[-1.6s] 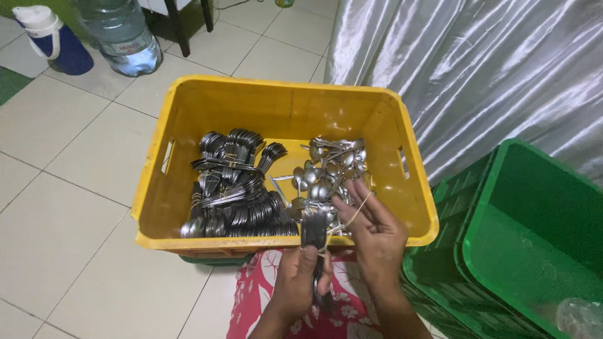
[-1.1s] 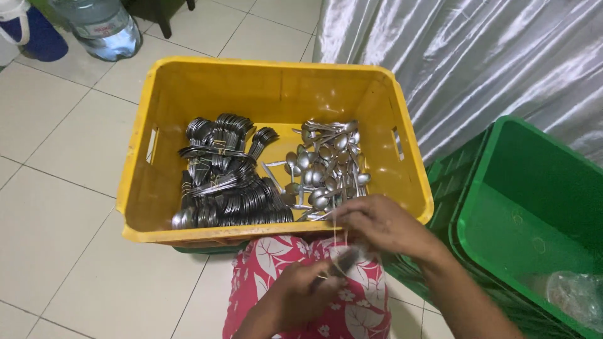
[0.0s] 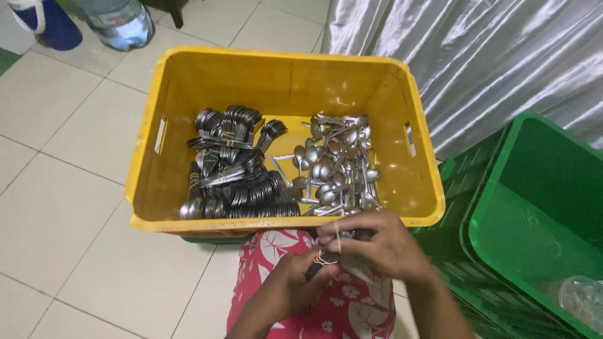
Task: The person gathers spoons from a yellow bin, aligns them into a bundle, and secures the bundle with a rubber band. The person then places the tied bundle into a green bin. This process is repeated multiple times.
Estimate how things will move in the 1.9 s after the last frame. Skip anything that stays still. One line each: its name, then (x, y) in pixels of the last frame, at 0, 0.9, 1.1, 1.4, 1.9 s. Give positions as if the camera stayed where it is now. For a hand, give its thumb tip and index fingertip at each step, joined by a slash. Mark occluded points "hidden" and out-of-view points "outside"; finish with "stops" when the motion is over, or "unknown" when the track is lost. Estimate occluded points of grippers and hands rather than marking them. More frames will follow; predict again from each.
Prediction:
bundle of metal spoons: (325, 258) (305, 263) (293, 257) (311, 260) (319, 247)
tan rubber band: (333, 250) (312, 257) (297, 248) (318, 254) (322, 247)
left hand: (329, 271)/(333, 264) (301, 248)/(316, 264) (288, 240)/(308, 245) (302, 246)/(317, 260) (321, 254)/(316, 248)
right hand: (334, 247)/(325, 227) (347, 254)/(352, 245) (342, 261)/(356, 265) (364, 249)/(368, 261) (344, 238)/(329, 220)

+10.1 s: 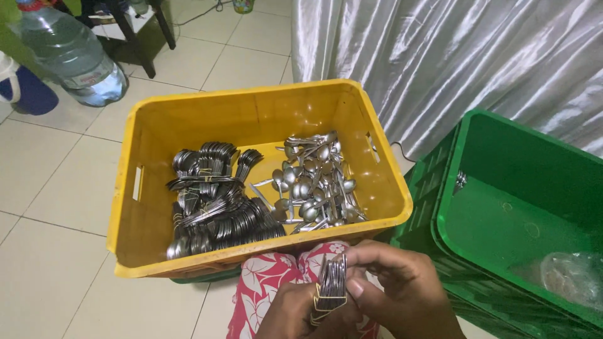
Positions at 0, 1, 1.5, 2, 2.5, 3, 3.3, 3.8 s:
tan rubber band: (328, 301) (332, 291) (328, 286) (333, 291) (324, 287) (325, 285) (328, 282) (328, 280)
left hand: (354, 311)/(358, 315) (359, 299)/(351, 330) (346, 295)/(350, 320) (346, 307)/(351, 319) (330, 296)/(345, 303) (332, 294)/(349, 312) (341, 289)/(351, 309) (348, 292)/(353, 304)
right hand: (352, 290)/(345, 271) (351, 286)/(342, 266) (348, 283)/(344, 248) (356, 260)/(354, 256) (342, 252)/(339, 250) (343, 250)/(339, 251) (347, 249)/(340, 246) (345, 253)/(338, 245)

